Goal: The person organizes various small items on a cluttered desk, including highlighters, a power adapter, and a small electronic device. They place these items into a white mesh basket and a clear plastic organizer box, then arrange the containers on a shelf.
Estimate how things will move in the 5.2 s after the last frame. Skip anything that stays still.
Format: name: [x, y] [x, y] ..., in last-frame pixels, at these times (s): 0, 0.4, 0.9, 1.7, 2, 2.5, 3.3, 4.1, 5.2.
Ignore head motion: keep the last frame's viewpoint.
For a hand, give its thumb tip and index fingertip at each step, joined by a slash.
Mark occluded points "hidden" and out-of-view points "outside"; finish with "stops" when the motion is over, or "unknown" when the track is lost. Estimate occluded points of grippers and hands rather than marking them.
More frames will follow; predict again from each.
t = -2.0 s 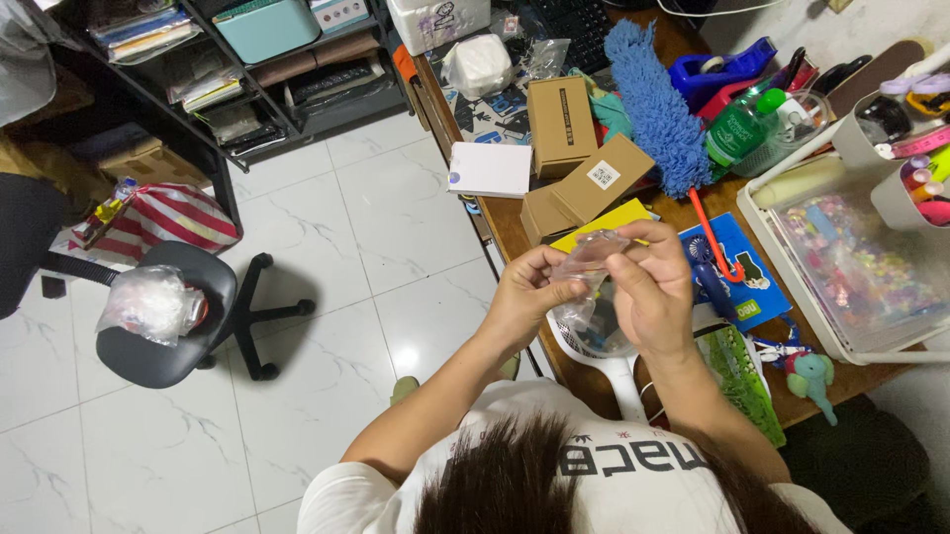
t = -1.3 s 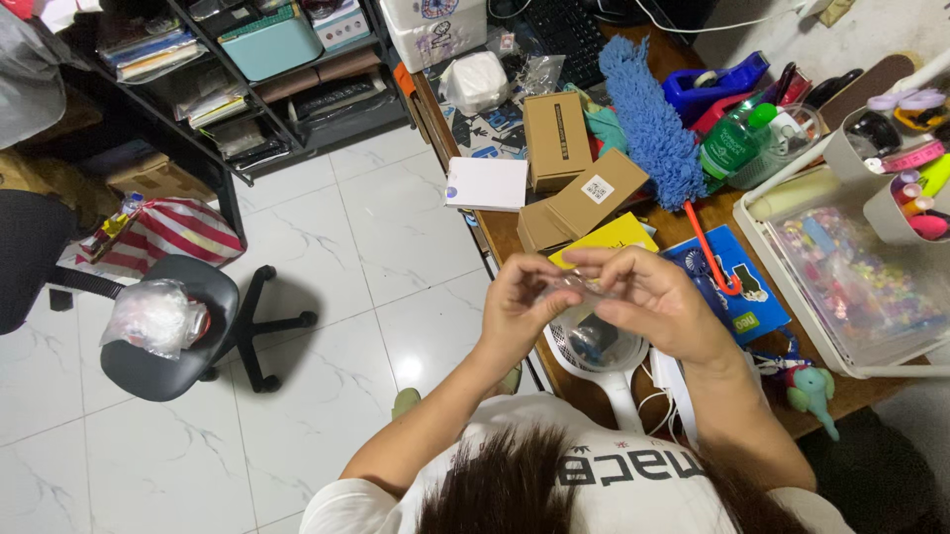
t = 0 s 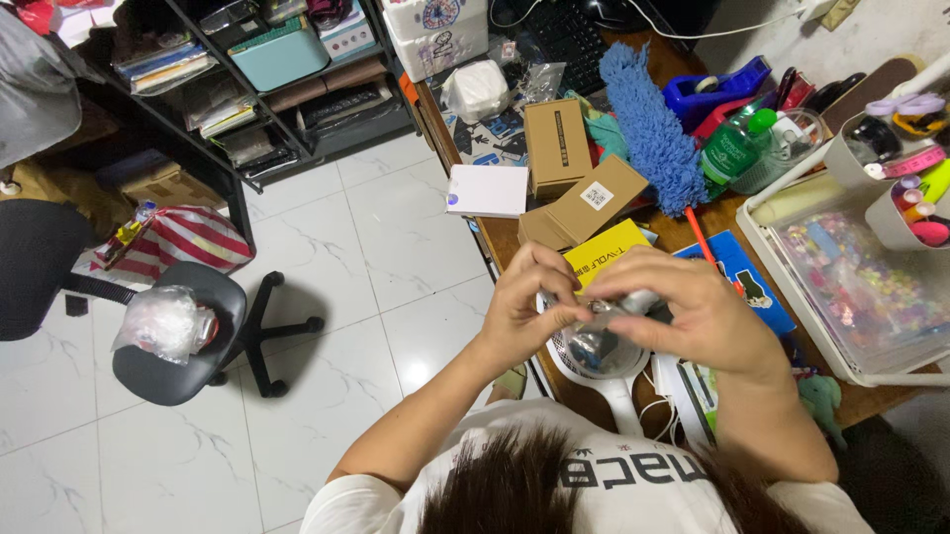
small clear plastic bag: [594, 309] [589, 299] [584, 288] [578, 289] [581, 288] [578, 285] [622, 249] [572, 311] [583, 308]
left hand: [592, 318]/[573, 303] [605, 323]/[586, 305] [560, 283]/[545, 279] [558, 274]/[541, 271] [564, 272]/[547, 270] [558, 266]/[541, 263] [609, 223]/[595, 219] [562, 299]/[561, 296] [583, 306]/[576, 304]
right hand: [612, 332]/[597, 296] [618, 314]/[619, 291] outside outside outside outside [882, 171]/[878, 156] [586, 304]/[590, 298] [596, 311]/[601, 306]

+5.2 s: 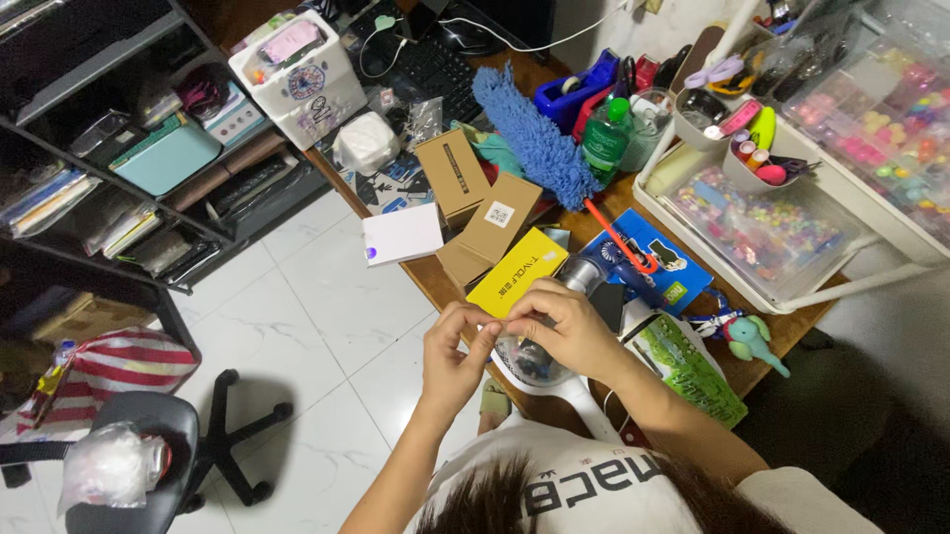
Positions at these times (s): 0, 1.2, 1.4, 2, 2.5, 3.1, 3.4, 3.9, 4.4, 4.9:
yellow and black T-WOLF box: [518, 273] [518, 273] [518, 273] [503, 276] [483, 283] [370, 289] [386, 243] [374, 265] [413, 253] [444, 240]
flat cardboard box with QR label: [497, 218] [497, 218] [497, 218] [497, 218] [484, 222] [517, 249] [524, 292] [527, 273] stops
plain brown cardboard box: [463, 261] [463, 261] [463, 261] [463, 261] [463, 261] [463, 261] [463, 261] [461, 247] [696, 65] outside
left hand: [500, 328]/[494, 327] [477, 334]/[470, 301] [488, 330]/[467, 288] [482, 329]/[449, 282] [467, 339]/[434, 292] [378, 343]/[323, 329] [396, 296]/[343, 281] [384, 316]/[328, 306] [414, 299]/[363, 283] [440, 287]/[395, 260]

